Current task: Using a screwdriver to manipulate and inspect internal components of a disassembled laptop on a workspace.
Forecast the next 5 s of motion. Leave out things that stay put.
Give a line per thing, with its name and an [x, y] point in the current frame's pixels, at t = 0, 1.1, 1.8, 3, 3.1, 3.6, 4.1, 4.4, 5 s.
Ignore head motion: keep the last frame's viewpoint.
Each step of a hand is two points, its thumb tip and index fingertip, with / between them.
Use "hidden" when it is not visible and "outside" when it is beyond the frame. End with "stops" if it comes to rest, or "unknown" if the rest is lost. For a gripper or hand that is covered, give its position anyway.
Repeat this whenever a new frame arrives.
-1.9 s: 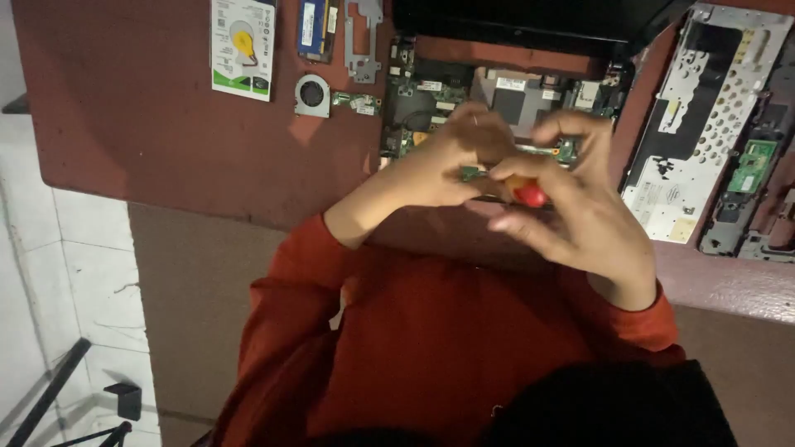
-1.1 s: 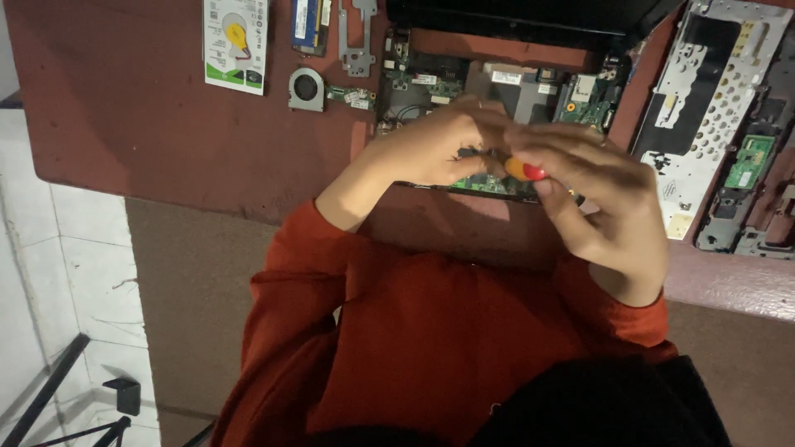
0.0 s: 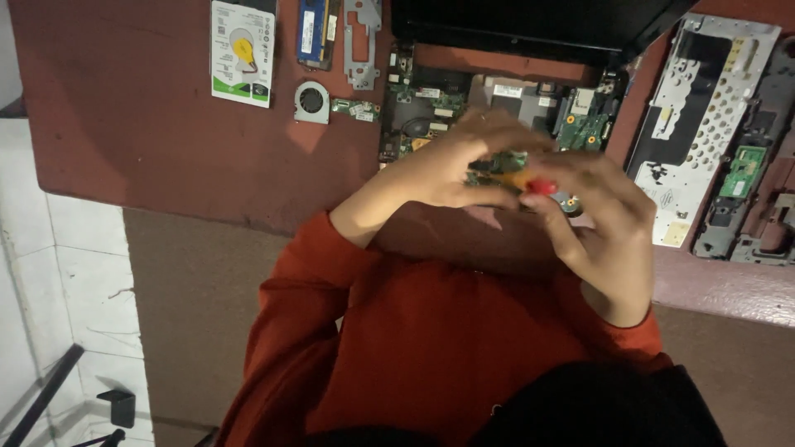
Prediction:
yellow screwdriver with red cap: [519, 181] [543, 199] [543, 191] [482, 159] [481, 162] [501, 192] [491, 192] [450, 191] [460, 189]
left hand: [514, 215]/[547, 150] [480, 180]/[481, 173] [419, 174]/[421, 171] [258, 152]/[224, 123] [315, 165]/[296, 137] [446, 202]/[444, 165] [444, 201]/[446, 165] [439, 195]/[435, 177] [466, 210]/[464, 169]
right hand: [525, 199]/[533, 171] [538, 198]/[571, 198] [542, 194]/[590, 184] [480, 162]/[507, 141] [479, 166]/[500, 155] [486, 189]/[525, 201] [474, 193]/[504, 221] [433, 215]/[446, 207] [461, 215]/[461, 172]

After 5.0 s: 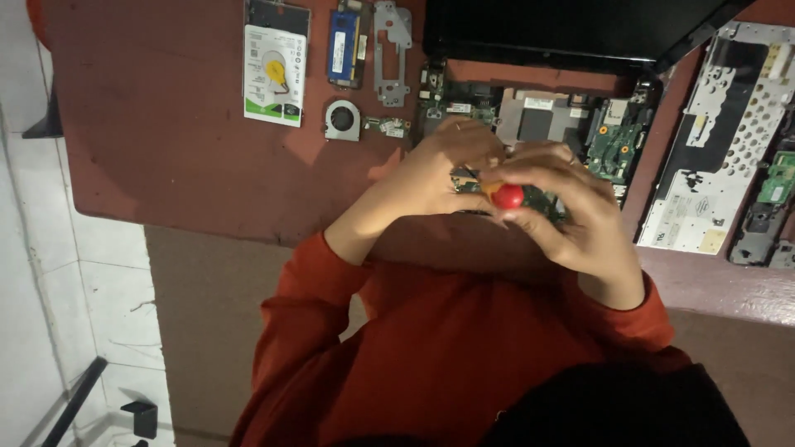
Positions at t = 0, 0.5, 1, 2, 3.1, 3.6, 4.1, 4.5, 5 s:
yellow screwdriver with red cap: [499, 192] [506, 192] [508, 185] [496, 178] [507, 199] [518, 169] [500, 182] [513, 191] [555, 186]
left hand: [499, 214]/[499, 173] [497, 205]/[503, 175] [495, 195]/[509, 182] [505, 197]/[506, 169] [503, 206]/[512, 185] [498, 179]/[518, 162] [491, 195]/[509, 170] [499, 224]/[501, 172] [479, 192]/[475, 177]
right hand: [499, 219]/[502, 176] [508, 210]/[508, 183] [517, 201]/[502, 172] [489, 220]/[494, 186] [502, 209]/[501, 187] [526, 187]/[530, 155] [498, 195]/[498, 167] [526, 192]/[523, 182] [589, 190]/[575, 184]

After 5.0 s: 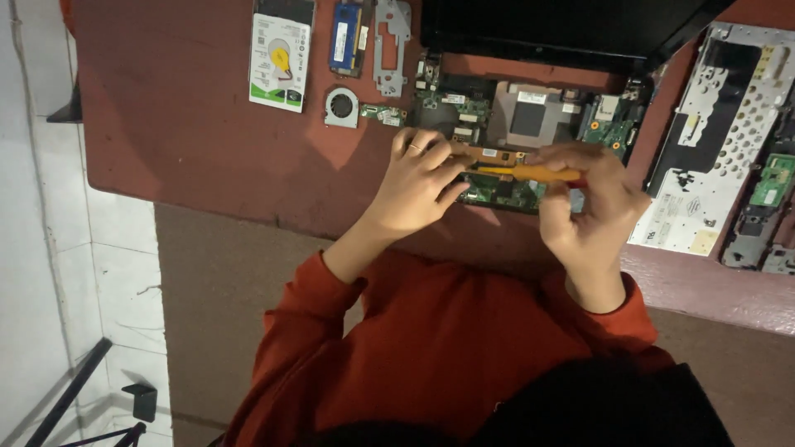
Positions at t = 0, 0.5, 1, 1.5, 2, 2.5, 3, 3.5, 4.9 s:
yellow screwdriver with red cap: [534, 174] [543, 171] [523, 148] [537, 157] [497, 168] [499, 161] [496, 159] [471, 165] [466, 145]
left hand: [468, 182]/[463, 168] [441, 168]/[442, 165] [254, 147]/[251, 141] [258, 150]/[252, 136] [374, 166]/[379, 162] [416, 196]/[423, 173] [424, 200]/[430, 175] [431, 191]/[429, 177] [461, 151]/[463, 146]
right hand: [566, 178]/[552, 171] [577, 182]/[572, 163] [570, 131]/[562, 140] [580, 160]/[639, 131] [512, 183]/[519, 166] [507, 169]/[518, 161] [508, 162]/[521, 157] [470, 188]/[482, 182] [496, 161]/[455, 125]

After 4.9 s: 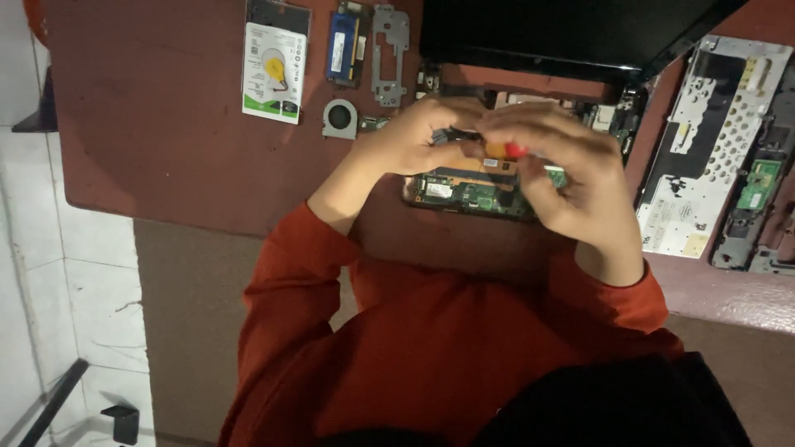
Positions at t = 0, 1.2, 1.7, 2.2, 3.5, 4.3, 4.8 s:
yellow screwdriver with red cap: [499, 150] [488, 159] [522, 156] [541, 156] [491, 153] [493, 182] [488, 185]
left hand: [484, 158]/[486, 152] [498, 158]/[482, 134] [458, 162]/[452, 148] [458, 147]/[453, 142] [257, 165]/[251, 154] [287, 166]/[266, 146] [402, 180]/[401, 158]
right hand: [527, 167]/[491, 130] [487, 166]/[489, 141] [522, 156]/[553, 147] [533, 154]/[571, 149] [496, 142]/[526, 107] [484, 182]/[520, 182] [466, 189]/[499, 195]

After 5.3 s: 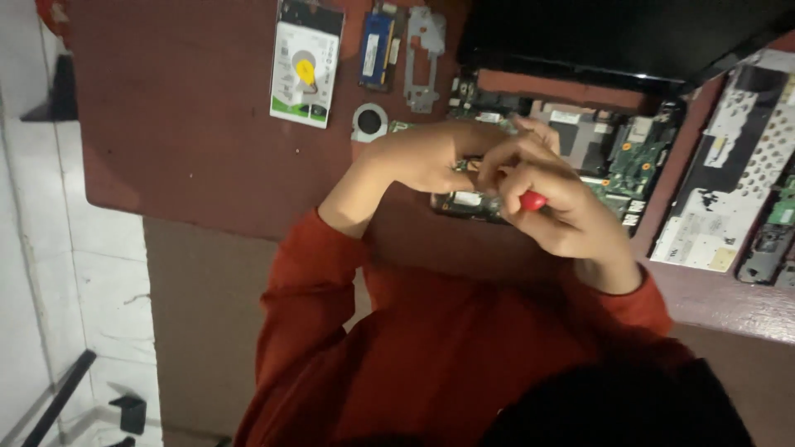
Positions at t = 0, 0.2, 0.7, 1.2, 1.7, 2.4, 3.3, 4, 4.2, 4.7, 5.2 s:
yellow screwdriver with red cap: [523, 195] [513, 193] [518, 195] [519, 189] [519, 214] [484, 228] [494, 216] [494, 196] [494, 181] [489, 180] [514, 178]
left hand: [491, 189]/[514, 170] [481, 197]/[507, 176] [497, 197]/[502, 158] [499, 186]/[501, 156] [486, 192]/[493, 158] [473, 199]/[486, 186] [489, 203]/[495, 180] [490, 192]/[491, 174] [488, 184]/[482, 175] [494, 188]/[494, 160] [459, 179]/[451, 163]
right hand: [493, 208]/[505, 213] [487, 219]/[494, 209] [512, 201]/[507, 173] [502, 188]/[519, 166] [525, 216]/[511, 191] [479, 238]/[476, 221] [495, 221]/[486, 203] [488, 200]/[482, 184] [496, 190]/[490, 166] [486, 185]/[484, 162] [534, 189]/[547, 194]

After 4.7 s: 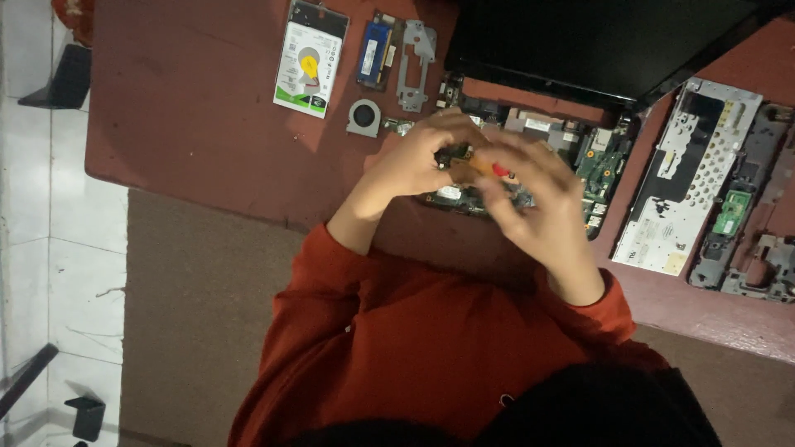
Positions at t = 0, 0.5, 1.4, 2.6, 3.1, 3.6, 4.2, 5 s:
yellow screwdriver with red cap: [484, 168] [505, 172] [506, 173] [549, 163] [555, 166] [561, 167] [554, 169] [519, 170]
left hand: [487, 181]/[488, 156] [453, 177]/[447, 161] [451, 165]/[449, 160] [434, 162]/[436, 160] [430, 166]/[423, 167] [430, 167]/[423, 166] [428, 175]/[426, 167] [443, 167]/[443, 161]
right hand: [481, 173]/[481, 151] [523, 183]/[535, 186] [519, 179]/[530, 187] [558, 180]/[585, 166] [565, 170]/[590, 176] [569, 173]/[594, 177] [559, 172]/[584, 177] [529, 171]/[549, 178]

